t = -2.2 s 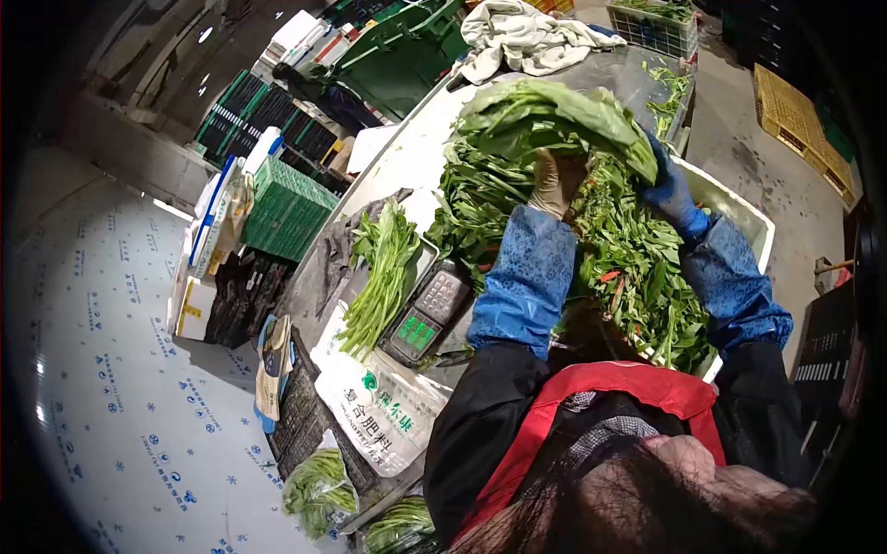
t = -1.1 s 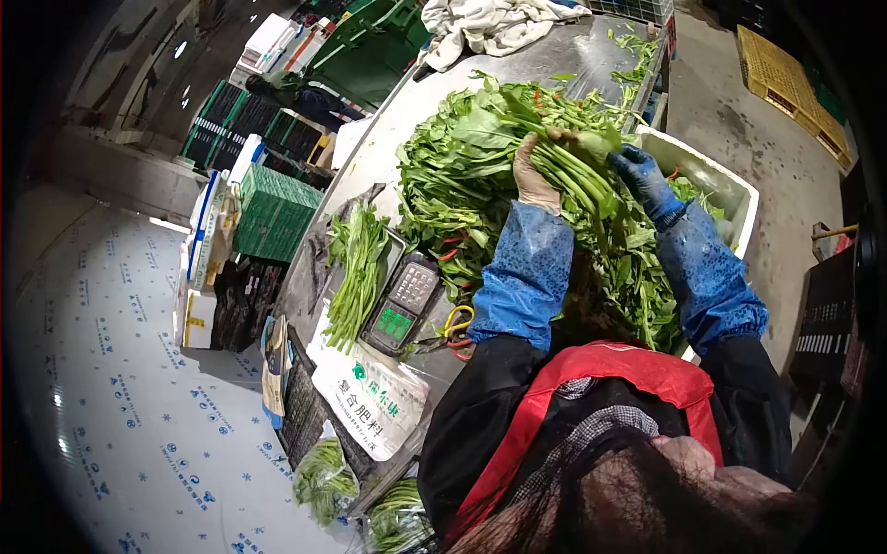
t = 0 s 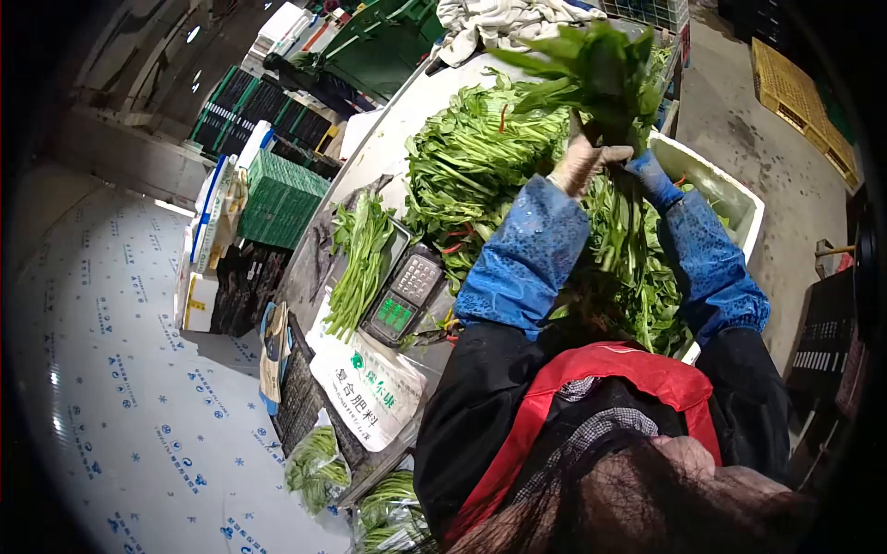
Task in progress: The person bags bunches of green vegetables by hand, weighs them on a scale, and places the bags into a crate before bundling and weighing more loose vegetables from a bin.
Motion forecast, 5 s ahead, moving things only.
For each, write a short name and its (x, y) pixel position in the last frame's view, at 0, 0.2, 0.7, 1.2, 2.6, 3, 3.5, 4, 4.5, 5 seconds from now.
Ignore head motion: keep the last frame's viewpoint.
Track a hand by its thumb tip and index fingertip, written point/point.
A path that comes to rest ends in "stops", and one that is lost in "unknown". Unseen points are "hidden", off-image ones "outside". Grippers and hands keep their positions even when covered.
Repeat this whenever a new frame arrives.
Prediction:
bunch of leafy water spinach: (610, 118) (627, 139) (570, 134) (520, 137) (513, 141) (525, 142) (496, 130) (483, 136) (497, 140) (540, 142)
left hand: (626, 149)/(620, 122) (586, 148)/(581, 120) (574, 133)/(579, 135) (513, 120)/(521, 119) (507, 129)/(507, 123) (526, 121)/(522, 113) (496, 112)/(494, 111) (472, 117)/(470, 114) (480, 124)/(493, 124) (544, 148)/(545, 135)
right hand: (613, 166)/(609, 143) (620, 175)/(611, 153) (595, 202)/(597, 146) (655, 211)/(661, 204) (662, 194)/(665, 184) (604, 203)/(604, 198) (621, 175)/(639, 165) (641, 190)/(649, 178) (639, 190)/(634, 175) (608, 175)/(588, 150)

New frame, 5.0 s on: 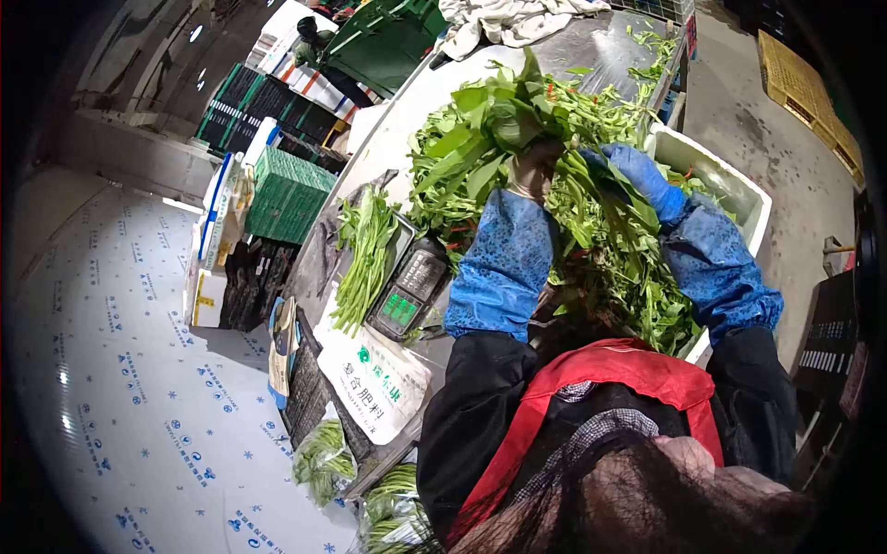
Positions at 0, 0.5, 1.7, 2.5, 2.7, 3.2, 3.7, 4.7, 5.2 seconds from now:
bunch of leafy water spinach: (541, 138) (599, 131) (591, 152) (585, 152) (590, 148) (598, 153) (532, 136) (513, 144) (515, 147)
left hand: (543, 146)/(545, 132) (593, 118)/(598, 119) (610, 163)/(610, 156) (610, 175)/(602, 165) (615, 184)/(605, 167) (618, 186)/(610, 174) (552, 138)/(553, 129) (495, 127)/(505, 129) (502, 130)/(515, 139)
right hand: (610, 171)/(589, 147) (609, 188)/(607, 133) (620, 198)/(615, 187) (635, 199)/(635, 184) (633, 158)/(636, 130) (656, 138)/(661, 123) (648, 199)/(644, 186) (613, 193)/(608, 189) (608, 171)/(605, 167)

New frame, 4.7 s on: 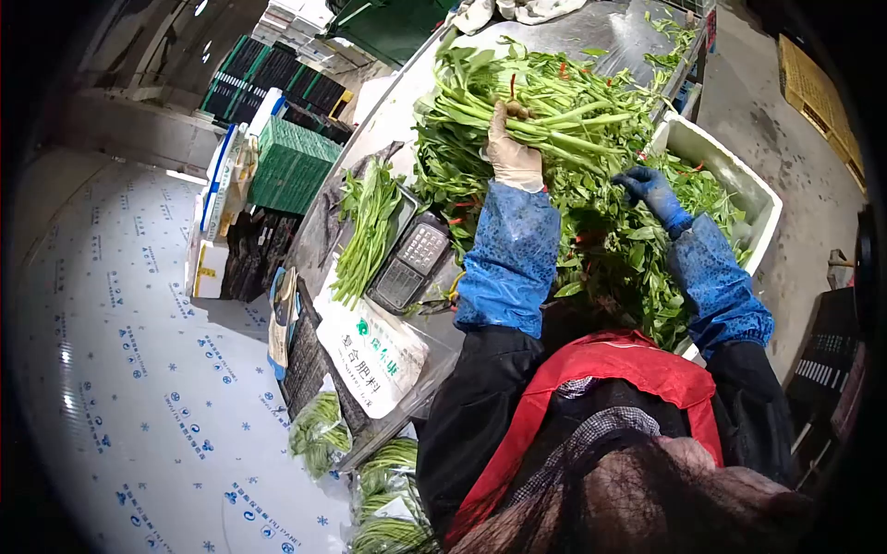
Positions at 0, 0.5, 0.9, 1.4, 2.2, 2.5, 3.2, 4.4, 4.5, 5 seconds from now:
bunch of leafy water spinach: (516, 122) (519, 124) (518, 127) (523, 132) (451, 158) (486, 132) (429, 205) (412, 186) (405, 160) (393, 140)
left hand: (497, 103)/(508, 106) (504, 107)/(518, 117) (493, 115)/(518, 118) (527, 124)/(515, 114) (452, 159)/(453, 147) (484, 158)/(482, 152) (393, 228)/(396, 215) (390, 220)/(383, 201) (387, 220)/(380, 204) (370, 222)/(367, 214)
right hand: (620, 179)/(614, 174) (614, 156)/(611, 151) (609, 177)/(605, 144) (572, 166)/(568, 145) (619, 175)/(620, 132) (523, 206)/(515, 160) (415, 235)/(419, 216) (410, 203)/(394, 177) (398, 189)/(388, 163) (393, 172)/(389, 149)

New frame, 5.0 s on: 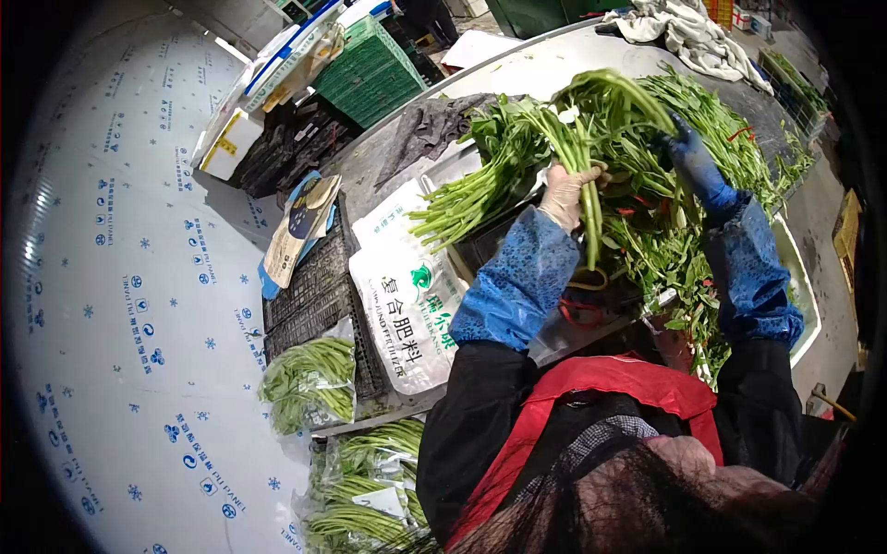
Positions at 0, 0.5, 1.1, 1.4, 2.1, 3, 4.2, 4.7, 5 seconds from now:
bunch of leafy water spinach: (626, 100) (670, 96) (648, 105) (648, 105) hidden hidden hidden hidden hidden
bunch of trimmed water spinach: (478, 187) (495, 167) (491, 172) (496, 165) (469, 201) (425, 300) (418, 273) (414, 279) (432, 276)
white printed fertilizer sack sheet: (413, 302) (413, 302) (413, 302) (413, 302) (413, 302) (407, 316) (401, 303) (405, 292) (429, 280)
clear plastic produce bag: hidden hidden hidden hidden (392, 221) (392, 221) (392, 221) (392, 221) (441, 290)
left hand: (598, 167)/(590, 156) (475, 185)/(470, 149) (474, 207)/(446, 155) (481, 200)/(460, 163) (459, 188)/(459, 192) (377, 335)/(356, 335) (434, 323)/(434, 321) (464, 356)/(462, 335) (439, 330)/(424, 305)
right hand: (661, 136)/(657, 111) (716, 115)/(728, 94) (542, 221)/(543, 192) (506, 201)/(521, 179) (468, 186)/(480, 169) (448, 277)/(461, 269) (431, 292)/(410, 286) (400, 284)/(377, 298) (433, 298)/(396, 279)

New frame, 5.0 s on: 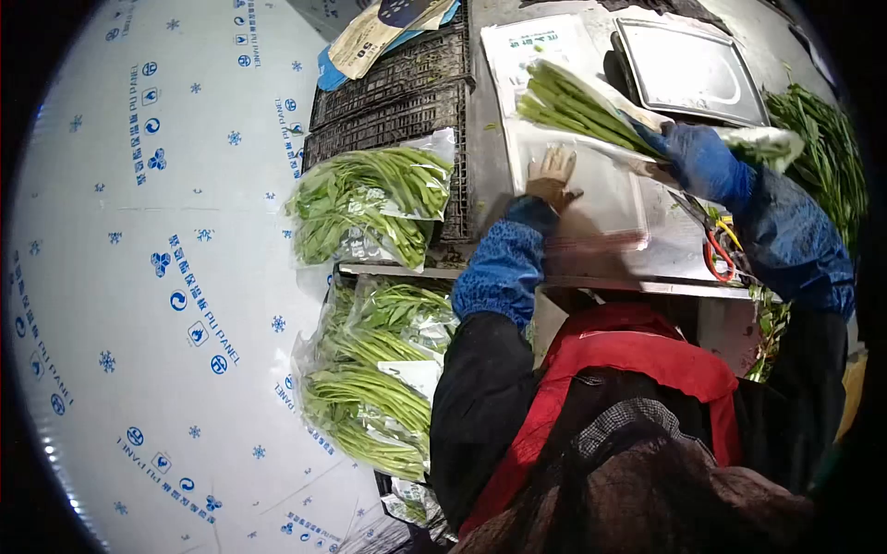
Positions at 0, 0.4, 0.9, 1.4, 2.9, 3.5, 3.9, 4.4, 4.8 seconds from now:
bunch of trimmed water spinach: (644, 136) (673, 275) (651, 301) (669, 255) (597, 69) (711, 64) (672, 133) (615, 212) (667, 256)
white printed fertilizer sack sheet: (651, 141) (675, 296) (661, 324) (684, 312) (632, 173) (730, 263) (690, 274) hidden (704, 118)
clear plastic produce bag: (568, 145) (562, 135) (563, 136) (562, 127) (591, 128) (599, 112) (593, 115) (572, 118) (606, 119)
left hand: (582, 194)/(574, 156) (595, 204)/(592, 181) (596, 217)/(592, 214) (608, 196)/(607, 190) (531, 157)/(530, 149) (658, 215)/(630, 200) (604, 97)/(589, 112) (556, 67)/(552, 56) (661, 250)/(635, 40)
right hand: (661, 169)/(634, 118) (695, 316)/(686, 273) (679, 351)/(669, 318) (695, 309)/(691, 274) (648, 46)/(621, 50) (772, 88)/(753, 33) (784, 168)/(766, 115) unknown

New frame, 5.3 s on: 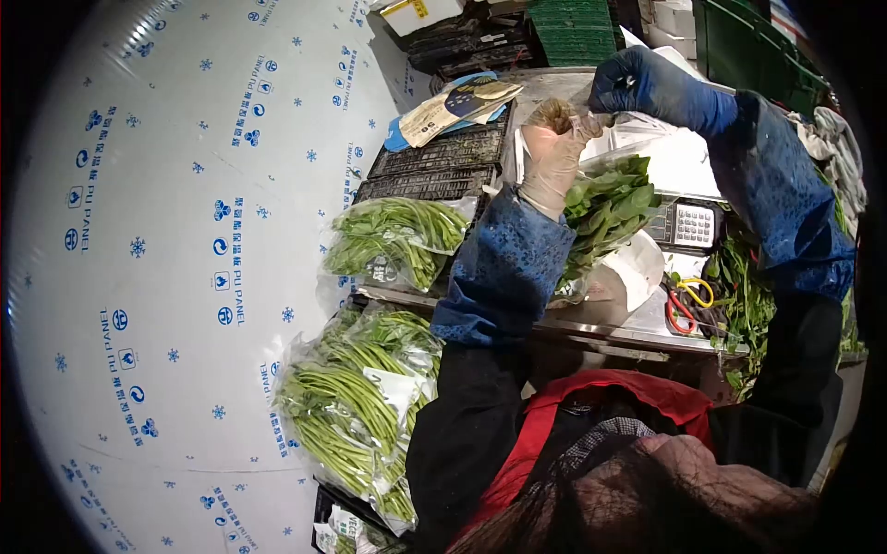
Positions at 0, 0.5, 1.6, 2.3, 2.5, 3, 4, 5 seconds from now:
bunch of trimmed water spinach: (604, 215) (640, 227) (640, 238) (544, 205) (487, 142) (548, 276) (420, 227) hidden
white printed fertilizer sack sheet: (626, 270) (626, 270) (626, 270) (626, 270) (626, 270) (626, 270) (626, 270) (588, 216)
clear plastic produce bag: (601, 201) (643, 210) (642, 219) (544, 185) (486, 136) (558, 283) (425, 237) hidden
left hand: (599, 114)/(580, 108) (657, 126)/(645, 133) (628, 114)/(632, 134) (428, 62)/(467, 65) (312, 43)/(359, 28) (559, 343)/(568, 356) (402, 245)/(397, 234) (612, 237)/(609, 211)
right hand: (603, 108)/(598, 100) (668, 114)/(660, 110) (788, 110)/(776, 95) (606, 78)/(591, 80) outside/(539, 1) (629, 290)/(638, 301) (620, 239)/(616, 239) (834, 255)/(850, 267)

